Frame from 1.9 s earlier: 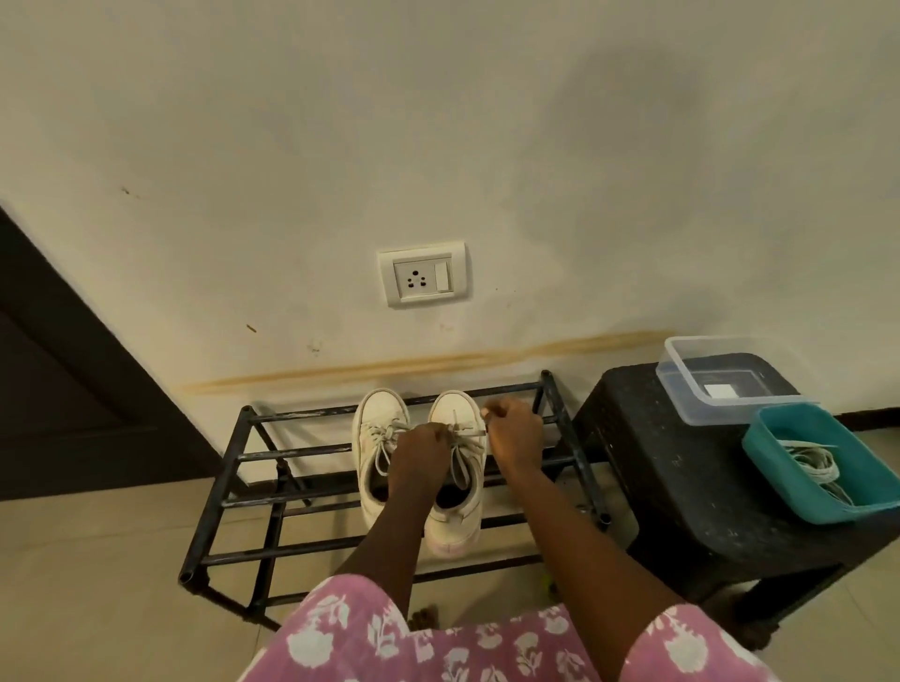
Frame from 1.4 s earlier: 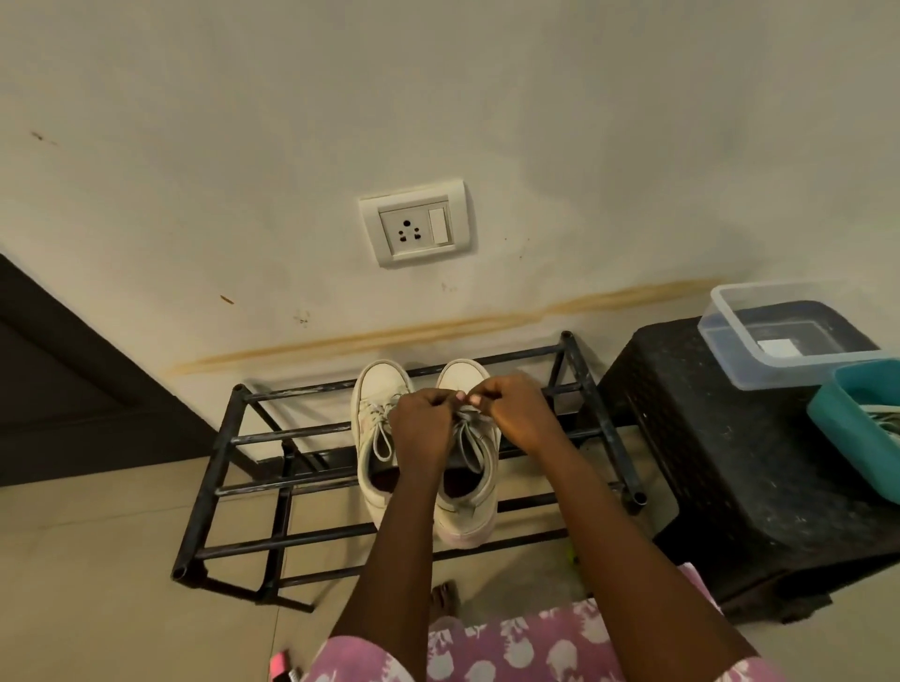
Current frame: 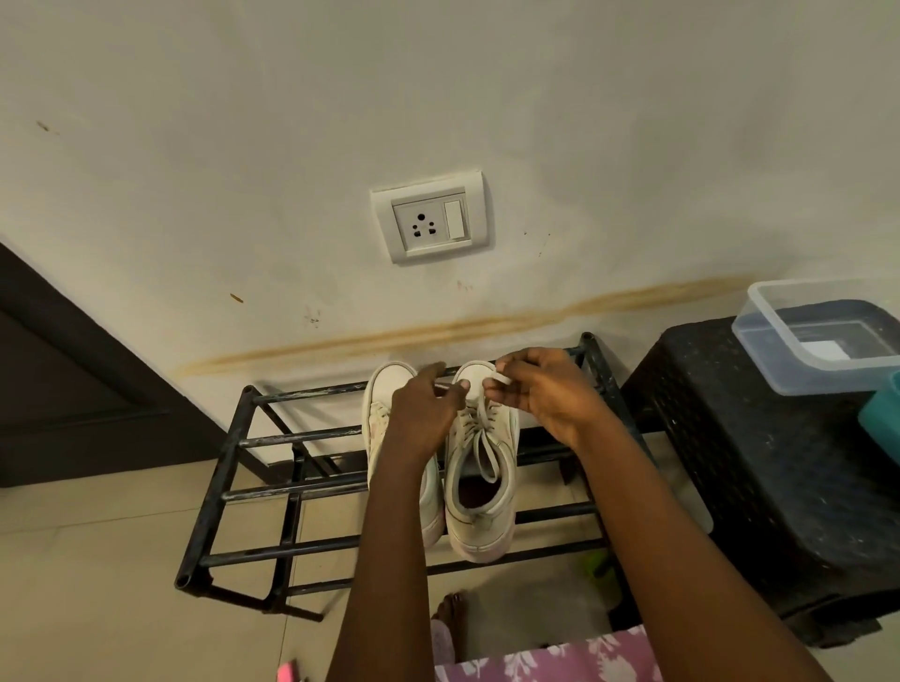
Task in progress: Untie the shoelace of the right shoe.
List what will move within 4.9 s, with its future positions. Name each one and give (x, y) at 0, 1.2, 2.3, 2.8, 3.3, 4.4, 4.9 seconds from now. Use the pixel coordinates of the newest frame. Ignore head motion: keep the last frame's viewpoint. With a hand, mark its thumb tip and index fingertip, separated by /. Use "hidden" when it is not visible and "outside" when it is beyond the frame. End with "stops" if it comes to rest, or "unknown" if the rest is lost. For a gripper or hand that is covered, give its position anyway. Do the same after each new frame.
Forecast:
white shoelace: (478, 404) (473, 400) (483, 386) (480, 410) (473, 417) (484, 413) (487, 392)
left hand: (466, 379)/(446, 359) (436, 342)/(444, 345) (434, 350)/(448, 364) (445, 397)/(450, 396) (463, 422)/(464, 420) (468, 376)/(486, 394) (417, 346)/(434, 356)
right hand: (497, 366)/(492, 369) (507, 419)/(486, 421) (537, 328)/(528, 313) (519, 392)/(508, 380) (477, 419)/(480, 418) (505, 418)/(494, 420) (530, 383)/(527, 372)

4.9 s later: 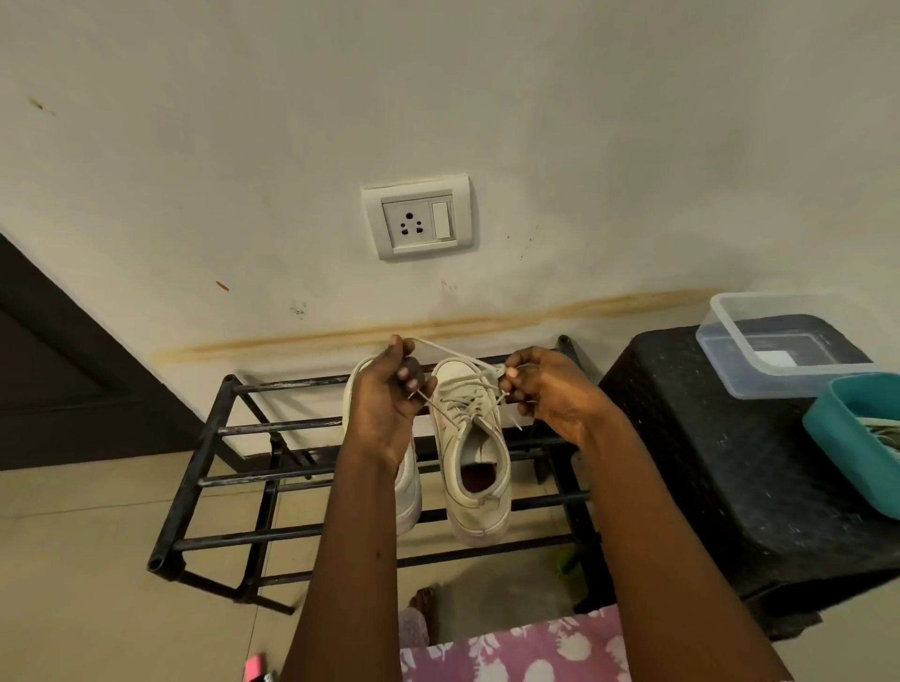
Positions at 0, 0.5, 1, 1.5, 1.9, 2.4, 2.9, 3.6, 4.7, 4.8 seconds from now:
white shoelace: (465, 385) (465, 400) (464, 375) (465, 408) (467, 411) (466, 410) (463, 410) (482, 404) (498, 403) (487, 408)
left hand: (400, 339)/(416, 348) (325, 246)/(339, 245) (393, 140)/(430, 167) (457, 428)/(454, 444) (464, 429)/(455, 446) (468, 419)/(451, 422) (458, 426)/(456, 443) stops
right hand: (507, 379)/(504, 367) (572, 283)/(571, 271) (580, 136)/(560, 115) (478, 436)/(479, 415) (483, 404)/(486, 406) (488, 403)/(483, 384) (479, 410)/(473, 403) (512, 405)/(506, 378) (557, 383)/(566, 378) (515, 386)/(524, 362)

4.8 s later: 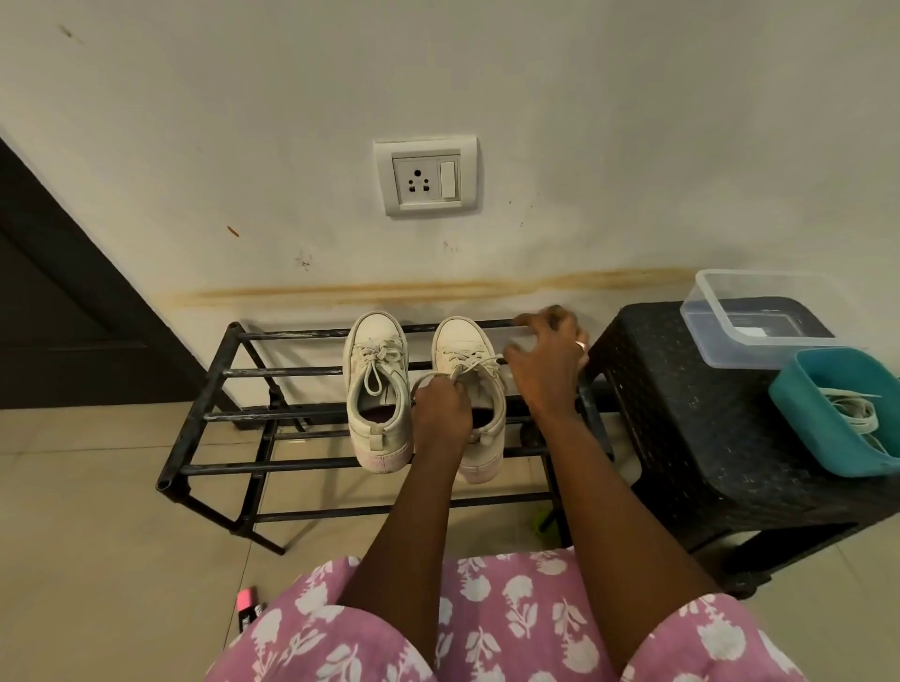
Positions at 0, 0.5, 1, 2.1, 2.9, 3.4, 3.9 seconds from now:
white shoelace: (480, 361) (470, 360) (485, 359) (495, 360) (471, 362) (480, 363) (456, 355)
left hand: (451, 376)/(446, 388) (452, 377)/(447, 389) (452, 376)/(446, 388) (463, 369)/(452, 344) (448, 357)/(456, 362) (469, 359)/(475, 348) (414, 343)/(417, 347)
right hand: (508, 342)/(517, 322) (481, 351)/(482, 348) (525, 344)/(536, 327) (538, 350)/(540, 352) (485, 371)/(500, 371) (484, 369)/(497, 367) (486, 366)/(503, 373)

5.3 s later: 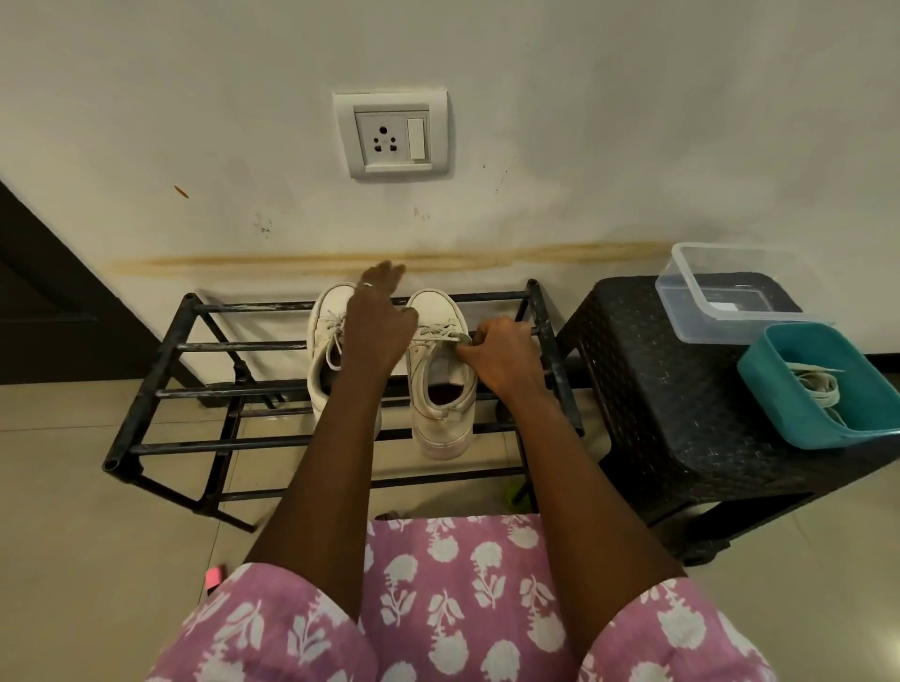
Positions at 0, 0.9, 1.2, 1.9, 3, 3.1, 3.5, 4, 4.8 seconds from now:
white shoelace: (432, 332) (424, 324) (417, 335) (455, 335) (463, 329) (467, 329) (469, 333) (434, 327) (449, 328)
left hand: (406, 311)/(397, 265) (383, 297)/(381, 304) (330, 300)/(332, 306) (445, 334)/(452, 327) (447, 321)/(442, 300) (461, 326)/(462, 313) (461, 328)/(459, 326) (394, 302)/(393, 299) (423, 300)/(422, 307)
right hand: (455, 340)/(470, 346) (455, 339)/(472, 349) (459, 340)/(476, 357) (459, 342)/(467, 337) (472, 335)/(485, 337) (477, 331)/(484, 336) (478, 333)/(485, 337) (470, 332)/(483, 336) (470, 333)/(484, 336)

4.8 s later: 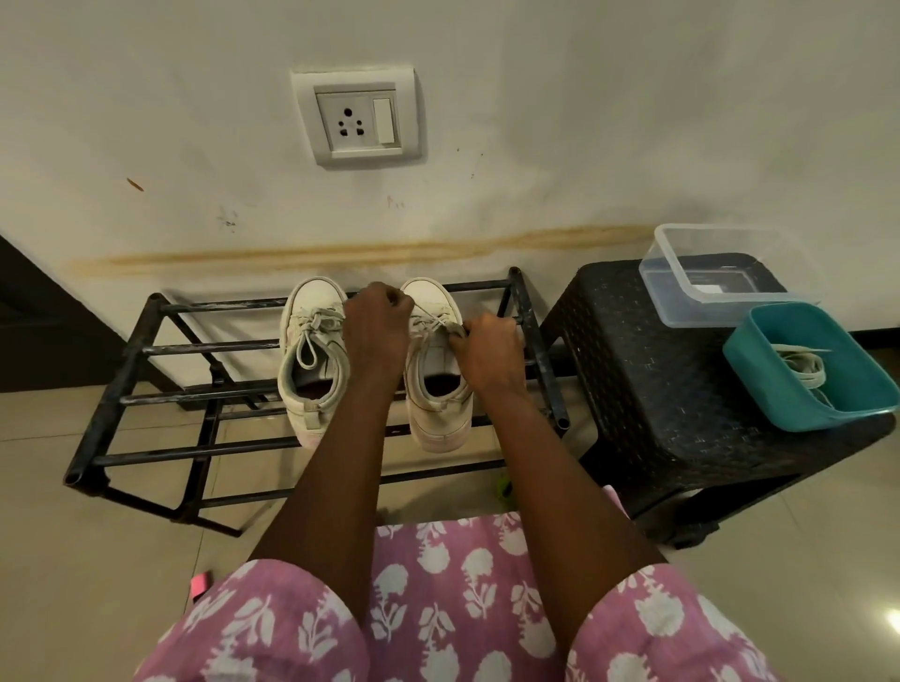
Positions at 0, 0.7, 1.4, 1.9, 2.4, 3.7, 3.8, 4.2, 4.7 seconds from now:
white shoelace: (427, 321) (445, 323) (397, 310) (440, 322) (432, 322) (414, 328) (420, 323) (422, 324) (429, 322)
left hand: (398, 293)/(399, 300) (439, 323)/(438, 315) (326, 275)/(324, 273) (446, 326)/(443, 326) (411, 307)/(413, 321) (390, 317)/(397, 326) (424, 329)/(408, 353) (420, 350)/(408, 362) (410, 352)/(411, 336)
right hand: (449, 325)/(465, 328) (460, 326)/(464, 328) (447, 325)/(465, 328) (459, 328)/(466, 334) (450, 327)/(465, 328) (439, 324)/(432, 316) (437, 325)/(431, 317) (441, 313)/(437, 311) (447, 314)/(445, 300)

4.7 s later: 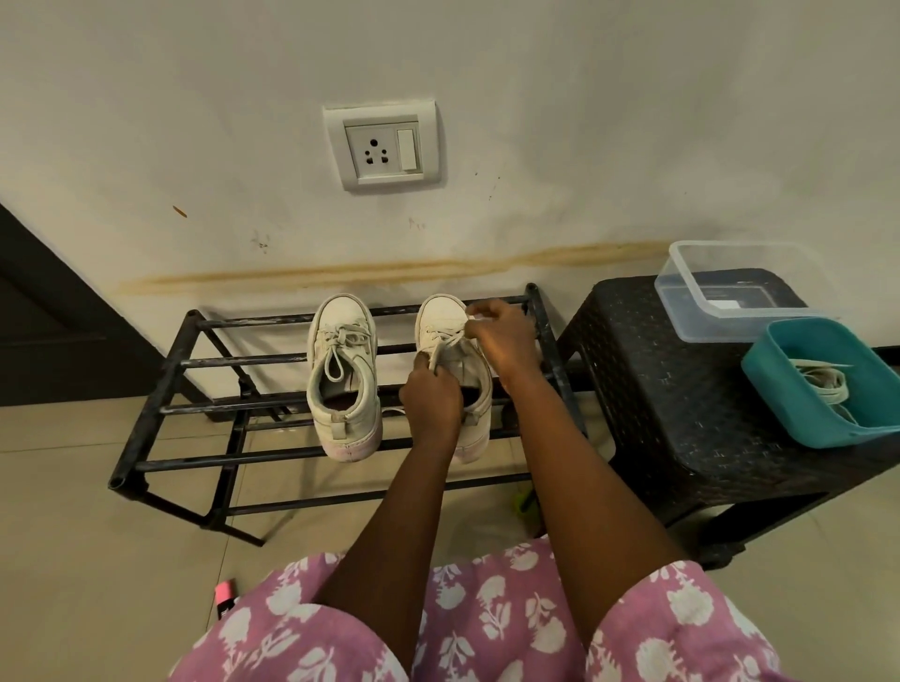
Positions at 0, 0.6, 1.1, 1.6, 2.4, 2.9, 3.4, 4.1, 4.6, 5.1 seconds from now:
white shoelace: (449, 337) (461, 332) (438, 335) (461, 326) (442, 334) (487, 321) (435, 338) (432, 335) (463, 333) (436, 336)
right hand: (465, 330)/(463, 316) (492, 311)/(487, 313) (448, 325)/(454, 305) (492, 302)/(486, 298) (456, 325)/(460, 318) (559, 307)/(554, 313) (446, 336)/(438, 329) (442, 322)/(444, 321) (489, 329)/(486, 331) (444, 335)/(446, 323)

